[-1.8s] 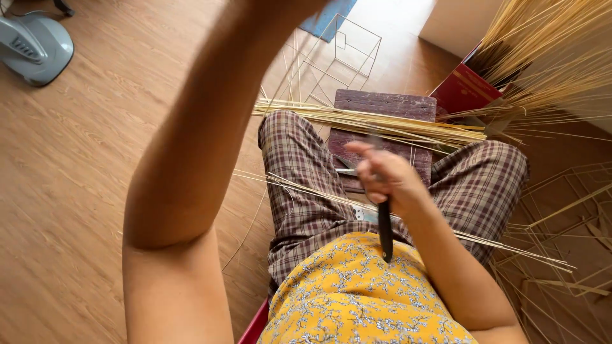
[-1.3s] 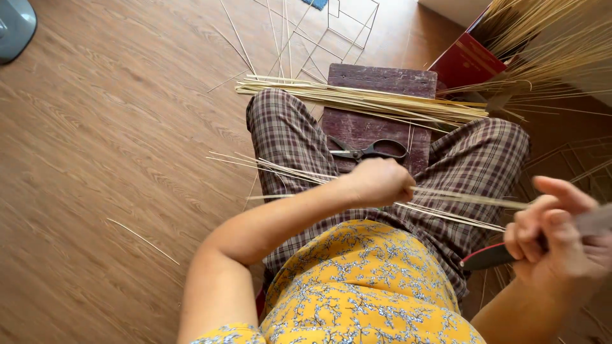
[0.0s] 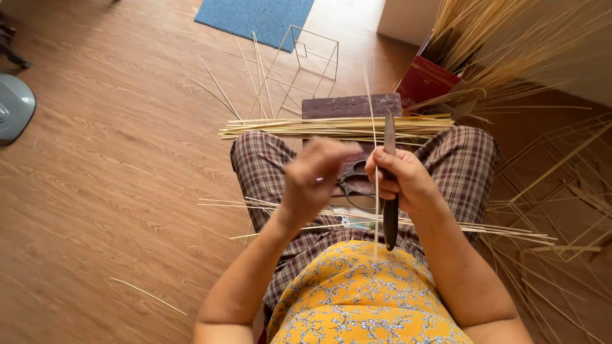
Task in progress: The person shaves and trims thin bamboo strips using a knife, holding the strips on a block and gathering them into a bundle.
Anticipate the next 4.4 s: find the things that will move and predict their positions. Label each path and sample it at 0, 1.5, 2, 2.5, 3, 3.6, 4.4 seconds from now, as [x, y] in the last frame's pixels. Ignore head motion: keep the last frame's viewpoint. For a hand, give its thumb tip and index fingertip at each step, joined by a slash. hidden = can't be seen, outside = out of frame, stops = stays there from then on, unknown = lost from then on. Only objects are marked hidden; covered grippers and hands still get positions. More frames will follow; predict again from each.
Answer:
black-handled knife: [390, 180] [479, 215] [509, 238] [441, 202] [442, 200] [395, 175] [341, 210]
thin bamboo strip: [375, 158] [427, 202] [399, 203] hidden hidden hidden hidden
thin bamboo strip: hidden hidden hidden hidden hidden [308, 79] [306, 127]
left hand: [340, 157]/[351, 145] [253, 150]/[244, 135] [363, 204]/[360, 186] [335, 124]/[337, 122] [327, 110]/[333, 110] [308, 61]/[312, 45] [300, 80]/[297, 67]
right hand: [379, 152]/[372, 168] [472, 191]/[465, 195] [490, 218]/[477, 228] [434, 192]/[415, 188] [436, 188]/[419, 184] [379, 177]/[364, 168] [312, 204]/[311, 209]

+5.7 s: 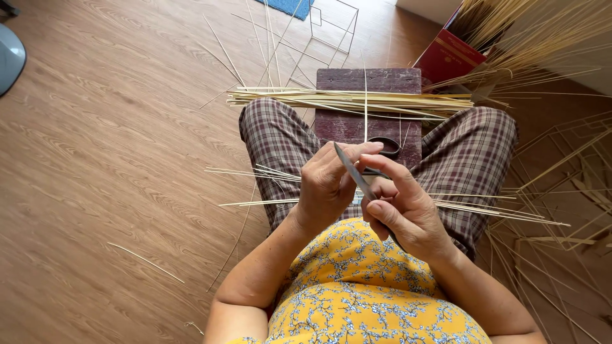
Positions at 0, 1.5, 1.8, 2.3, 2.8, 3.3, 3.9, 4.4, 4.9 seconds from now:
black-handled knife: [370, 196] [376, 184] [385, 183] [373, 174] [395, 143] [426, 133] [447, 133] [386, 200] [384, 201]
thin bamboo strip: [366, 119] [360, 121] [345, 117] [365, 119] [333, 148] [276, 191] [223, 176] [362, 116] [320, 133]
left hand: [367, 160]/[375, 147] [367, 158]/[374, 147] [367, 156]/[374, 143] [370, 181]/[362, 151] [252, 204]/[258, 192] [76, 296]/[108, 282] [106, 181]/[121, 197] [343, 166]/[338, 154] [358, 168]/[354, 161]
right hand: [373, 205]/[366, 159] [380, 186]/[371, 160] [393, 182]/[379, 153] [375, 178]/[369, 150] [386, 131]/[390, 111] [422, 118]/[430, 105] [452, 111]/[445, 100] [402, 197]/[372, 152] [399, 205]/[373, 157]

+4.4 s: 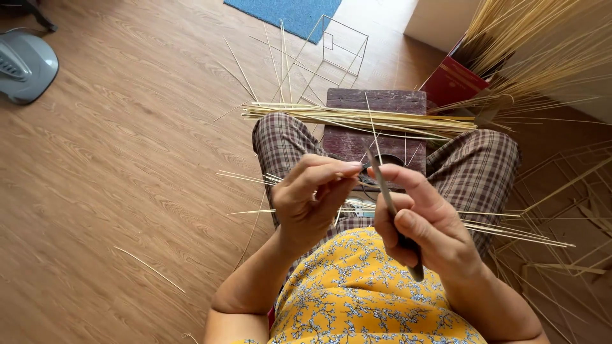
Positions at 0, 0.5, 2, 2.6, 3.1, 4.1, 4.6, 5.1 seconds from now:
black-handled knife: [393, 212] [391, 213] [387, 208] [387, 205] [393, 201] [384, 191] [410, 156] [465, 157]
thin bamboo strip: [373, 134] [333, 147] [332, 148] [334, 147] [334, 147] [369, 153] [340, 168] [267, 173]
left hand: [354, 179]/[350, 167] [367, 181]/[365, 173] [374, 174]/[371, 164] [371, 174]/[370, 167] [373, 172]/[372, 162] [367, 187]/[354, 154] [251, 225]/[259, 214] [54, 209]/[85, 226]
right hand: [408, 210]/[381, 168] [405, 217]/[381, 173] [396, 208]/[380, 171] [400, 200]/[381, 174] [405, 198]/[388, 168] [384, 192]/[378, 161] [402, 148]/[407, 124] [464, 140]/[471, 125]

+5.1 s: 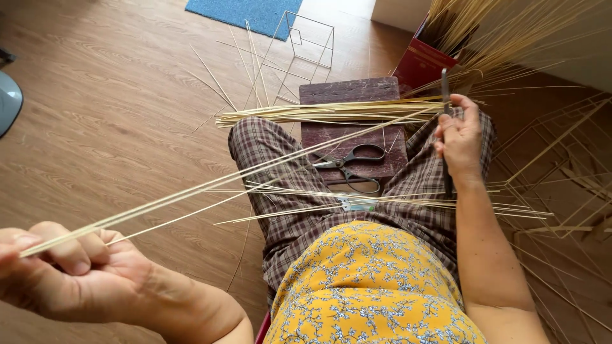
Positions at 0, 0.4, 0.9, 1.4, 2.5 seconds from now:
black-handled knife: [447, 132] [506, 124] [325, 186] [426, 174] [414, 182]
thin bamboo strip: [239, 175] [194, 163] [186, 203] [359, 169] hidden
left hand: [0, 247]/[42, 258] [13, 195]/[25, 191] outside/[32, 273] [188, 156]/[159, 141] [315, 113]/[317, 111]
right hand: [444, 115]/[450, 98] [477, 116]/[498, 90] [308, 198]/[299, 173] [419, 180]/[414, 176] [403, 188]/[403, 173]

